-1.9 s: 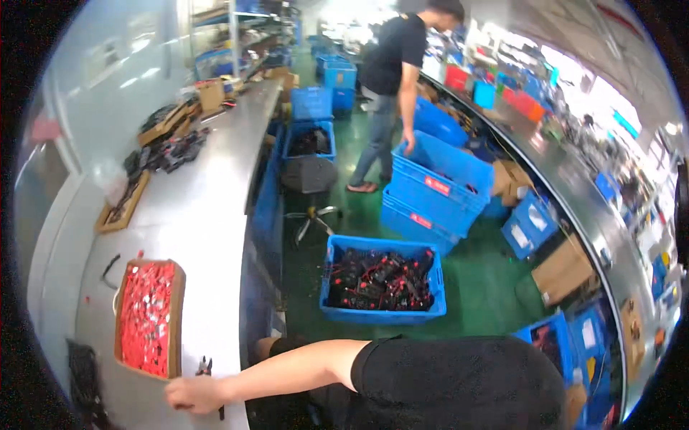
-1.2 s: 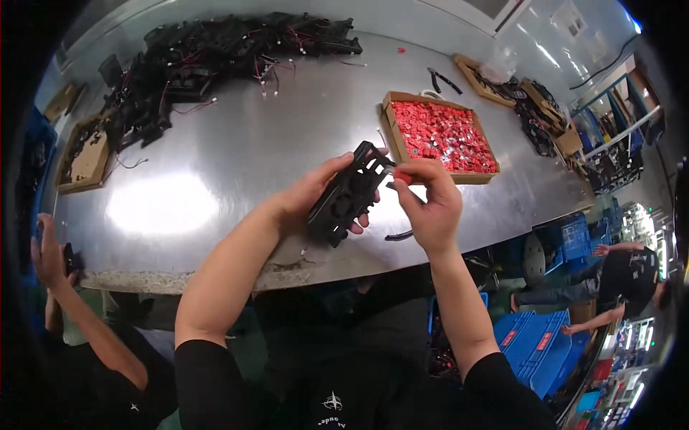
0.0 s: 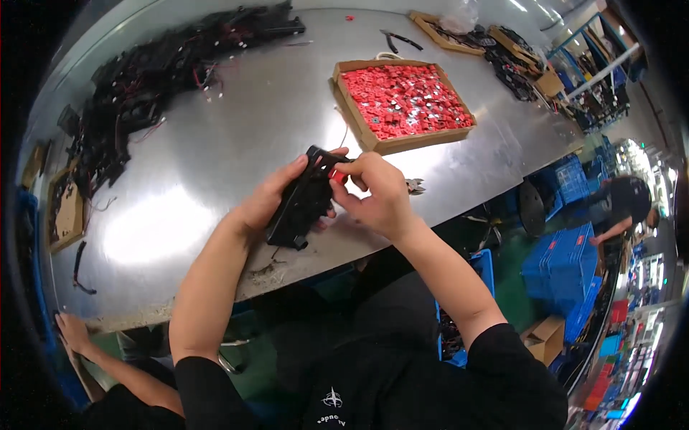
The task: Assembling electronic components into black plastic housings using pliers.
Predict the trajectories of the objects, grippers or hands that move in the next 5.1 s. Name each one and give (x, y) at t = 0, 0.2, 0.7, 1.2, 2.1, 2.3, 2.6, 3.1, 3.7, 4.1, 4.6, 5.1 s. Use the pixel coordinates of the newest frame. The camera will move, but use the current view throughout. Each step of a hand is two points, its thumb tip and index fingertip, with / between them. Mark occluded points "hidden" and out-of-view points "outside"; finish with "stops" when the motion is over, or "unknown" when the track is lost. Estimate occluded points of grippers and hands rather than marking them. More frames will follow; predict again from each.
black plastic fan housing: (306, 198) (305, 201) (253, 189) (273, 178) (282, 177) (285, 179) (293, 187) (296, 187) (276, 189) (273, 196) (282, 189) (294, 180)
small red connector: (337, 175) (331, 176) hidden hidden (305, 173) (308, 174) (317, 183) hidden hidden hidden hidden hidden
left hand: (305, 153)/(342, 157) (306, 169)/(331, 160) (271, 171)/(269, 143) (277, 182)/(299, 158) (318, 201)/(304, 157) (322, 205)/(302, 158) (320, 212)/(302, 167) (302, 167)/(287, 158) (240, 138)/(207, 117) (343, 269)/(360, 262) (327, 193)/(321, 178) (311, 177)/(308, 153)
right hand: (338, 182)/(341, 170) (330, 194)/(332, 180) (297, 201)/(299, 181) (353, 163)/(351, 143) (371, 160)/(365, 156) (371, 157)/(365, 146) (335, 127)/(316, 127) (313, 171)/(303, 166) (298, 179)/(293, 175) (293, 182)/(288, 179) (307, 181)/(308, 176) (320, 168)/(322, 165)

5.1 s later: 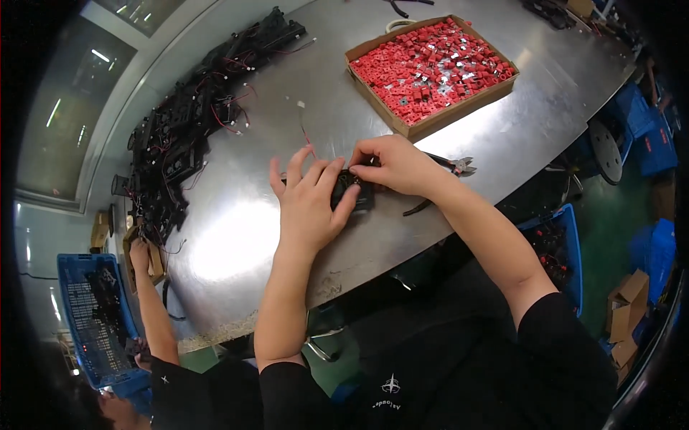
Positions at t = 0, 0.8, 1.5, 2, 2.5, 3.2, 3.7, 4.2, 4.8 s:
small red connector: hidden hidden (425, 79) (404, 184) (402, 184) (390, 172) (358, 175) (360, 175) (367, 165)
left hand: (346, 184)/(337, 162) (370, 203)/(345, 166) (375, 201)/(346, 166) (373, 200)/(342, 166) (373, 200)/(341, 167) (372, 197)/(341, 166) (373, 196)/(342, 166) (370, 198)/(342, 165) (333, 168)/(334, 159)
right hand: (354, 172)/(357, 167) (413, 101)/(407, 93) (431, 87)/(425, 77) (416, 171)/(414, 163) (413, 188)/(414, 176) (393, 175)/(394, 168) (364, 171)/(361, 166) (369, 174)/(364, 168) (377, 169)/(373, 164)

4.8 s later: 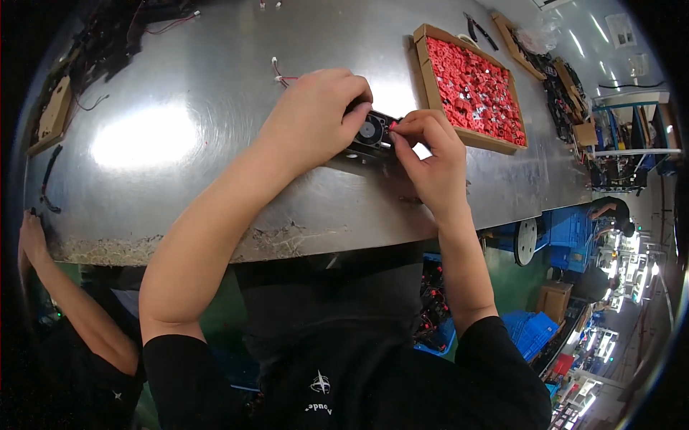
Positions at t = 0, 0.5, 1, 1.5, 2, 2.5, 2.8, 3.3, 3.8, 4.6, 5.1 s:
black plastic fan housing: (351, 127) (353, 127) (355, 130) (351, 132) (355, 131) (363, 140) (372, 156) stops
black-handled pliers: (413, 198) (413, 198) (413, 198) (413, 198) (413, 198) (477, 191) (500, 169) (467, 157) (468, 150) (449, 138) (447, 137)
small red connector: (393, 127) (390, 129) (389, 128) (388, 134) (388, 131) (395, 141) (403, 159) stops
left hand: (363, 106)/(367, 98) (355, 100)/(370, 94) (365, 157)/(376, 105) (366, 160)/(370, 111) (366, 161)/(383, 114) (379, 172)/(376, 125) (387, 188)/(384, 139) stops
right hand: (398, 137)/(400, 131) (395, 140)/(397, 133) (398, 136)/(398, 127) (396, 146)/(396, 134) (408, 172)/(410, 133) (495, 194)/(487, 140) (592, 216)/(518, 130) (555, 181)/(457, 131) (564, 213)/(488, 112) (547, 167)/(445, 94) (549, 161)/(444, 92)

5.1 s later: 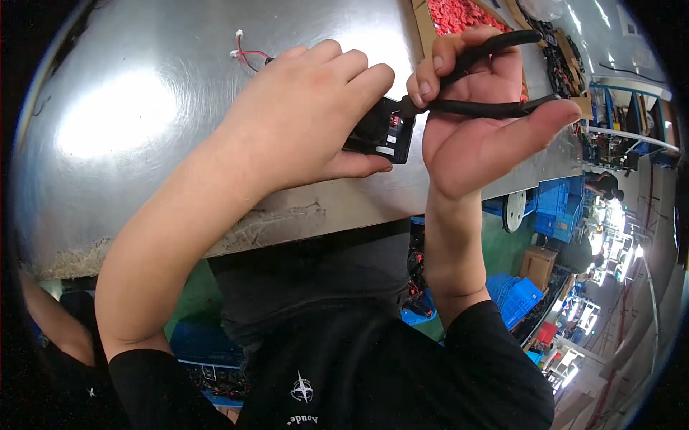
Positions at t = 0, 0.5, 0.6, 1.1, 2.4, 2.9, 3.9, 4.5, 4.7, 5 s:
black-handled pliers: (461, 88) (459, 92) (460, 93) (467, 108) (483, 103) (483, 96) (462, 74) (496, 113) (481, 124) (479, 121)
left hand: (370, 154)/(370, 90) (369, 152)/(371, 89) (369, 152)/(370, 91) (366, 151)/(373, 90) (347, 154)/(349, 75) (344, 156)/(354, 72) (325, 151)/(362, 67) (364, 161)/(359, 84) (369, 161)/(356, 85) (370, 161)/(358, 84)
right hand: (593, 142)/(455, 31) (588, 163)/(455, 35) (590, 166)/(450, 30) (581, 192)/(493, 53) (599, 144)/(480, 87) (572, 75)/(462, 90) (561, 42)/(419, 104) (601, 164)/(521, 70) (579, 200)/(510, 82) (580, 199)/(515, 71)

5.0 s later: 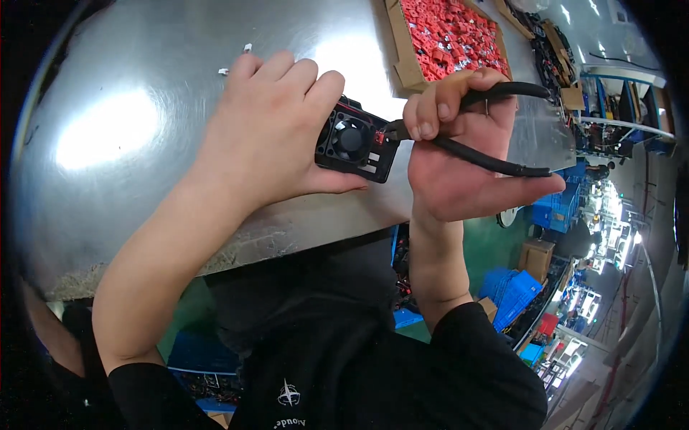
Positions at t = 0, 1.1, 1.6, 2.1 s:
black plastic fan housing: (335, 133) (347, 145) stops
black-handled pliers: (455, 128) (438, 198) (459, 154) (450, 161)
small red connector: (380, 138) (388, 153) (385, 144) (386, 148)
left hand: (346, 174)/(327, 98) (361, 185)/(332, 113) (360, 177)/(329, 104) (360, 178)/(326, 107)
right hand: (567, 208)/(490, 73) (498, 312)/(455, 154) (558, 241)/(496, 97) (526, 269)/(479, 116)

